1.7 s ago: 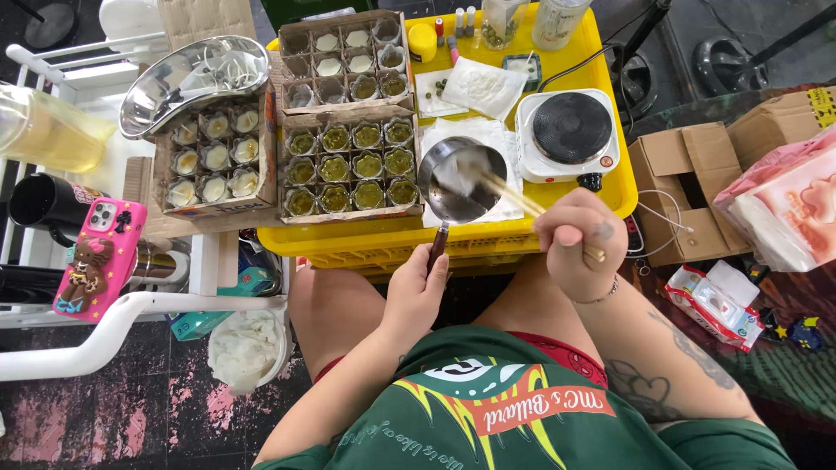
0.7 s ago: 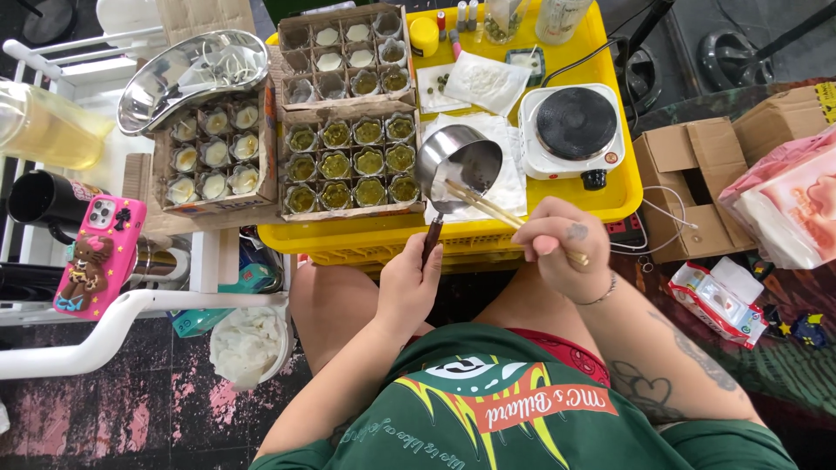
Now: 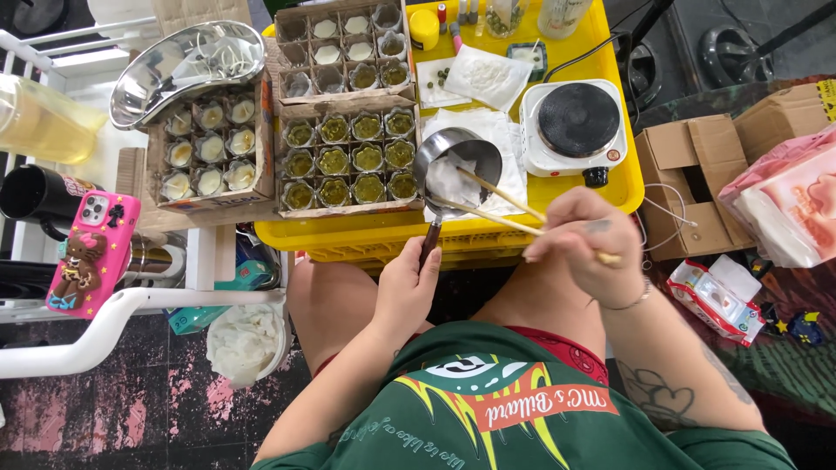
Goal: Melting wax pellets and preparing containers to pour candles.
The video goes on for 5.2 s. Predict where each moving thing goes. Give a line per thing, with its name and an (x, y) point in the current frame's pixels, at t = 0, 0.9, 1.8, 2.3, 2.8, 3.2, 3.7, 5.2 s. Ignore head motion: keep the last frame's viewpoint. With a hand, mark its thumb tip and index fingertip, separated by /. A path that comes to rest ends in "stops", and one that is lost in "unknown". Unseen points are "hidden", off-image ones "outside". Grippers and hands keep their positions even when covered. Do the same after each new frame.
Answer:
pair of wooden chopsticks: (529, 221) (548, 213) (539, 185) (562, 171) (539, 182) (535, 195) (531, 193) (527, 215)
crumpled white tissue wad: (452, 181) (472, 177) (463, 156) (471, 146) (469, 163) (467, 176) (463, 165) (460, 177)
left hand: (438, 253)/(436, 245) (446, 246)/(441, 236) (441, 234)/(436, 227) (442, 233)/(441, 228) (444, 233)/(438, 227) (444, 232)/(439, 227) (446, 231)/(443, 229) (449, 243)/(444, 236)
right hand: (551, 239)/(536, 248) (607, 211)/(581, 209) (604, 178)/(576, 177) (661, 157)/(622, 166) (593, 165)/(567, 171) (633, 172)/(603, 183) (610, 185)/(590, 188) (572, 230)/(560, 223)

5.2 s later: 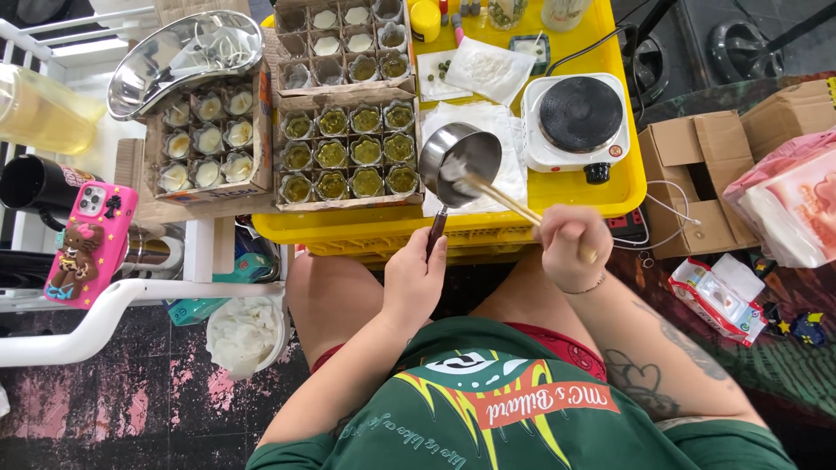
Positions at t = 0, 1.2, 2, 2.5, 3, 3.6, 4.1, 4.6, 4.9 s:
pair of wooden chopsticks: (524, 213) (533, 203) (508, 233) (501, 242) (497, 235) (503, 243) (478, 249) (481, 232) (504, 227)
crumpled white tissue wad: (456, 174) (468, 155) (455, 186) (443, 182) (443, 173) (450, 175) (428, 183) (439, 171) (463, 173)
left hand: (445, 241)/(440, 234) (443, 248)/(449, 243) (430, 247)/(437, 244) (437, 247)/(443, 238) (439, 247)/(445, 239) (431, 243)/(436, 237) (433, 248)/(439, 244) (440, 253)/(448, 250) (436, 250)/(443, 246)
right hand: (570, 229)/(557, 222) (598, 230)/(579, 214) (503, 260)/(503, 263) (505, 283)/(507, 270) (502, 285)/(508, 268) (509, 284)/(509, 278) (485, 309)/(485, 289) (473, 284)/(478, 269) (505, 250)/(505, 250)

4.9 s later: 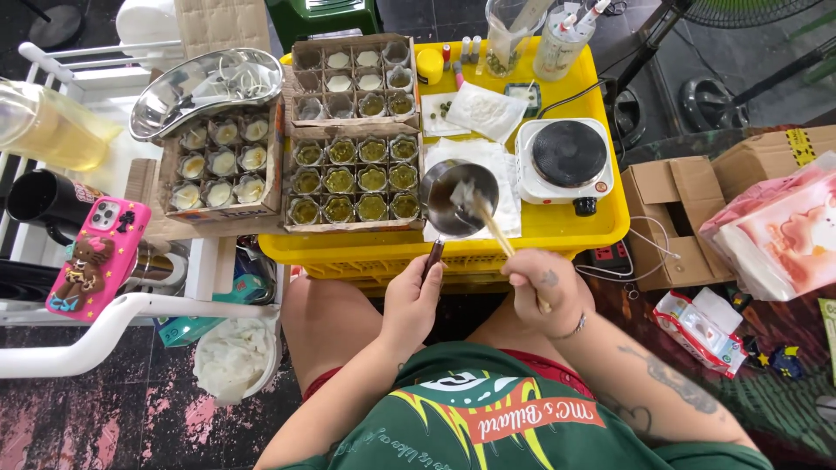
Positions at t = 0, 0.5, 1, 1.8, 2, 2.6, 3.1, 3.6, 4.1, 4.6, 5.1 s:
small steel saucepan with dark handle: (458, 201) (461, 204) (469, 209) (474, 219) (476, 218) (455, 214) (445, 208) (441, 203) (436, 202) (434, 205) (442, 207)
pair of wooden chopsticks: (507, 248) (512, 239) (550, 226) (520, 262) (516, 242) (517, 258) (497, 273) (499, 233) (500, 225) (522, 239) (490, 277)
crumpled white tissue wad: (469, 197) (447, 215) (474, 192) (468, 209) (478, 196) (455, 218) (446, 219) (432, 210) (428, 210) (437, 210) (439, 215)
left hand: (440, 269)/(446, 266) (447, 273)/(447, 265) (450, 278)/(457, 278) (439, 282)/(449, 284) (442, 281)/(452, 285) (424, 278)/(435, 276) (427, 278)/(430, 269) stops
right hand: (508, 269)/(508, 269) (590, 224)/(569, 232) (635, 228)/(610, 227) (522, 301)/(520, 297) (515, 261)/(517, 259) (521, 282)/(526, 276) (534, 292)/(521, 284) (568, 221)/(557, 225) (585, 209)/(556, 217) (572, 244)/(544, 255) (480, 324)/(476, 306)

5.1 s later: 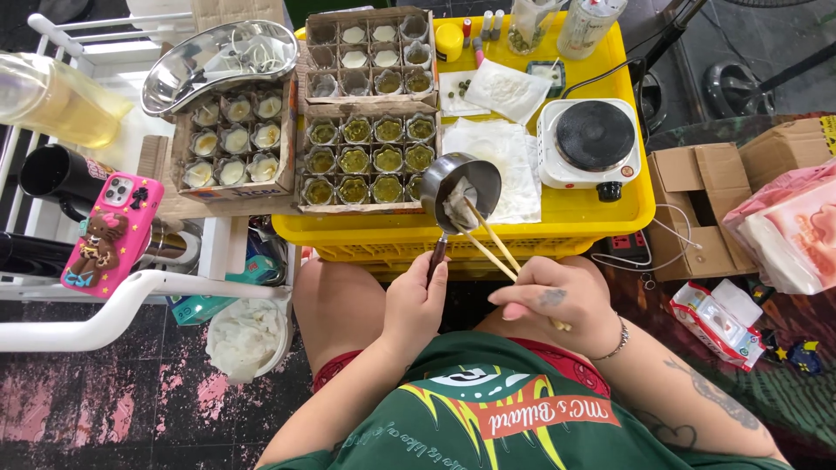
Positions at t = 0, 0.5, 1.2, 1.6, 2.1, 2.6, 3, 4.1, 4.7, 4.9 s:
small steel saucepan with dark handle: (461, 196) (466, 198) (465, 197) (461, 198) (465, 200) (475, 208) (473, 201) (475, 202) (464, 185) (468, 185)
pair of wooden chopsticks: (512, 269) (537, 241) (549, 215) (562, 242) (516, 266) (534, 245) (545, 241) (545, 231) (538, 254) (557, 252)
crumpled white tissue wad: (461, 204) (459, 211) (457, 206) (461, 205) (465, 208) (463, 216) (479, 195) (481, 187) (461, 197) (480, 192)
right hand: (500, 316)/(497, 298) (608, 217)/(583, 226) (614, 180)/(584, 185) (590, 255)/(565, 249) (511, 300)/(494, 281) (603, 235)/(575, 229) (562, 245)/(550, 246) (556, 239)/(554, 245) (595, 273)/(572, 264) (598, 282)/(584, 272)

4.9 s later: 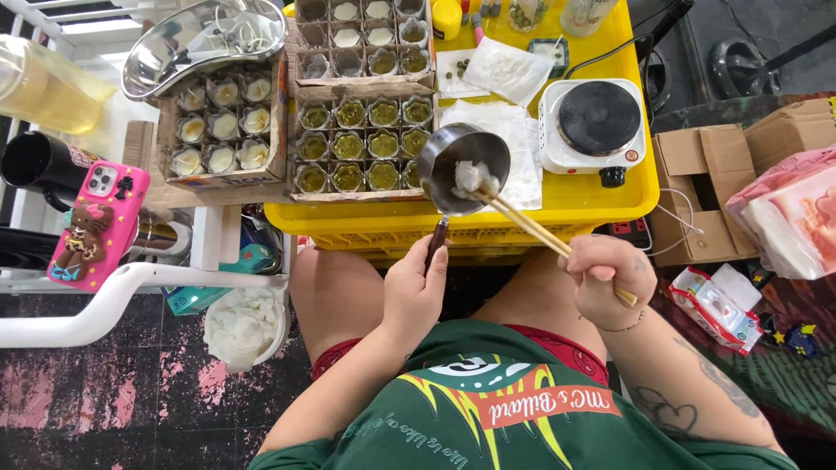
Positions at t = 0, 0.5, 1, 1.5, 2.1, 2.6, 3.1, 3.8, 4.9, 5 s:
small steel saucepan with dark handle: (462, 172) (463, 170) (465, 170) (463, 169) (467, 170) (461, 171) (482, 183) (478, 178) (461, 174) (462, 175)
pair of wooden chopsticks: (554, 243) (562, 259) (547, 250) (528, 253) (552, 251) (543, 254) (529, 220) (522, 227) (521, 238) (522, 234)
crumpled white tissue wad: (474, 180) (475, 190) (488, 166) (456, 184) (483, 174) (460, 181) (467, 170) (484, 161) (463, 183) (463, 184)
right hand: (597, 273)/(582, 262) (641, 285)/(608, 272) (563, 316)/(561, 292) (606, 281)/(578, 274) (591, 303)/(577, 282) (608, 291)/(584, 275) (567, 263)/(548, 242) (520, 277)/(521, 263) (524, 274)/(516, 270) (530, 266)/(520, 266)

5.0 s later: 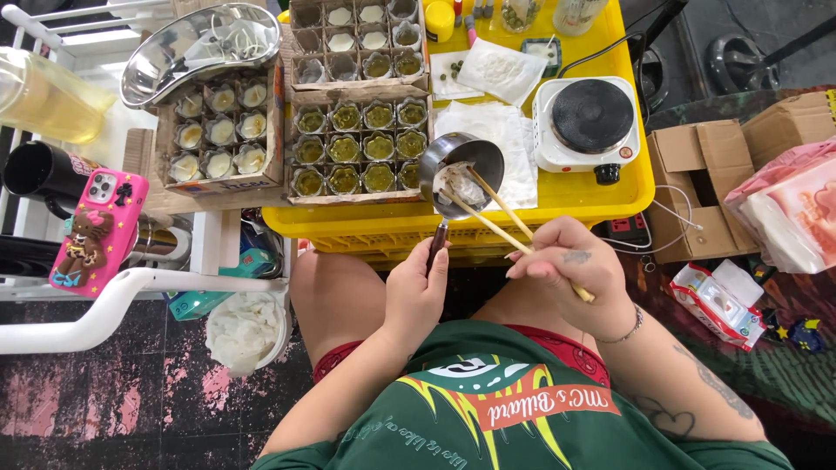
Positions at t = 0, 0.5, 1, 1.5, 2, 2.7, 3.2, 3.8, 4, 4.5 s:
pair of wooden chopsticks: (519, 236) (531, 232) (516, 249) (519, 238) (552, 216) (549, 215) (537, 206) (504, 254) (521, 239) (506, 236)
crumpled white tissue wad: (460, 187) (454, 197) (457, 193) (450, 189) (476, 169) (473, 179) (465, 155) (442, 195) (470, 190) (459, 169)
left hand: (444, 253)/(445, 240) (447, 257)/(449, 246) (447, 255)/(451, 246) (448, 254)/(454, 245) (447, 258)/(454, 249) (441, 261)/(448, 252) (443, 257)/(452, 251) (436, 261)/(445, 253) stops
right hand: (527, 267)/(518, 268) (595, 218)/(563, 229) (543, 276)/(531, 267) (557, 273)/(554, 250) (608, 246)/(585, 231) (599, 229)/(571, 238) (580, 250)/(564, 227) (516, 295)/(515, 283) (518, 273)/(521, 268) (502, 303)/(508, 281)

